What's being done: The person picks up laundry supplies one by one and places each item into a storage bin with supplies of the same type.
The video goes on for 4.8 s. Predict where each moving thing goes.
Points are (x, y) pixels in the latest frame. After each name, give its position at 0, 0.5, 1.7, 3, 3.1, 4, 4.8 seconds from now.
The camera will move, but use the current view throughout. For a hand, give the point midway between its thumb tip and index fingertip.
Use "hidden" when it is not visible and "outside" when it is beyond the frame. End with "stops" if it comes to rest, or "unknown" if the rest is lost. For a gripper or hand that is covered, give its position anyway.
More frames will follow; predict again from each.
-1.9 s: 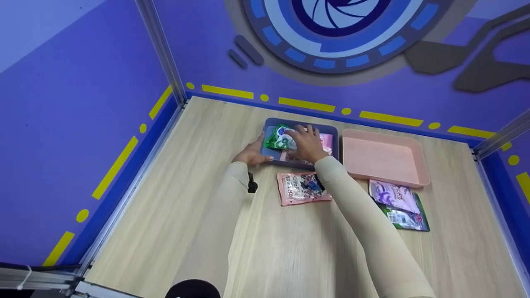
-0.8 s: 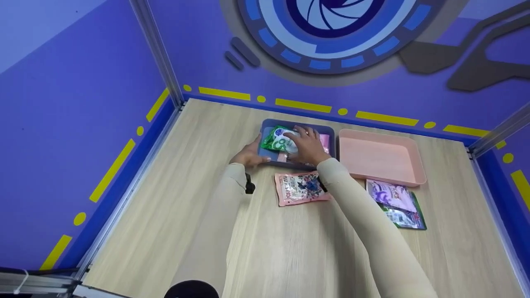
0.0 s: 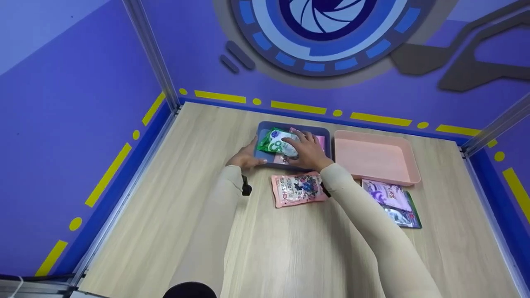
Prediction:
right hand: (287, 153) (288, 154) (289, 162) (291, 169) (291, 170) (292, 178) (290, 189)

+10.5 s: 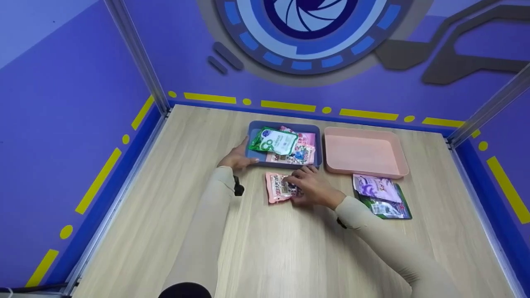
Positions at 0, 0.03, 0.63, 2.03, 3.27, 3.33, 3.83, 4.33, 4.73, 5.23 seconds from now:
pink detergent pouch: (289, 187) (289, 187) (289, 187) (292, 184) (293, 173) (293, 172) (294, 167) (295, 162) (294, 156) (295, 150)
right hand: (290, 192) (290, 192) (291, 193) (295, 193) (296, 182) (297, 181) (298, 176) (297, 170) (297, 165) (299, 159)

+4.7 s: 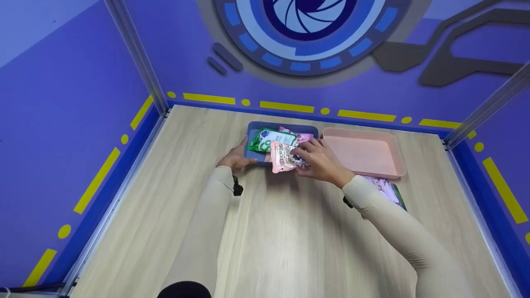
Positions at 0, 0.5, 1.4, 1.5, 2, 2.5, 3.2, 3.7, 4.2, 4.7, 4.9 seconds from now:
pink detergent pouch: (293, 156) (294, 150) (293, 139) (293, 138) (292, 134) stops
right hand: (296, 165) (298, 159) (296, 146) (295, 146) (294, 144) (294, 141) stops

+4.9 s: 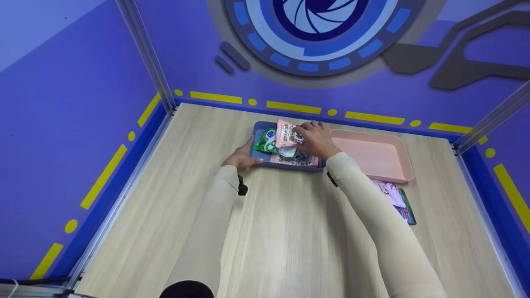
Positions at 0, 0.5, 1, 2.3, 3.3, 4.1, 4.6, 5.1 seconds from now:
right hand: (296, 142) (295, 143) (295, 144) (294, 146) (313, 149) (336, 157) (349, 165) (361, 175)

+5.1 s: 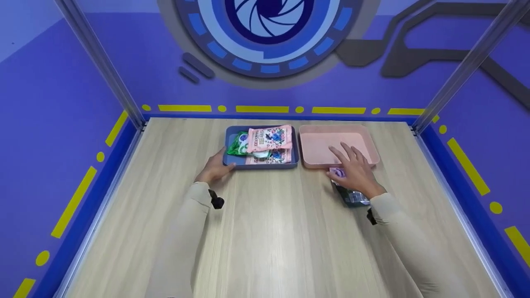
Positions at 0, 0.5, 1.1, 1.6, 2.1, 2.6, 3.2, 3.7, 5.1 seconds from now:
left hand: (233, 157) (242, 150) (283, 150) (312, 156) (318, 156) (313, 157) stops
right hand: (331, 164) (338, 171) (340, 178) (343, 181) (347, 184) (349, 184) unknown

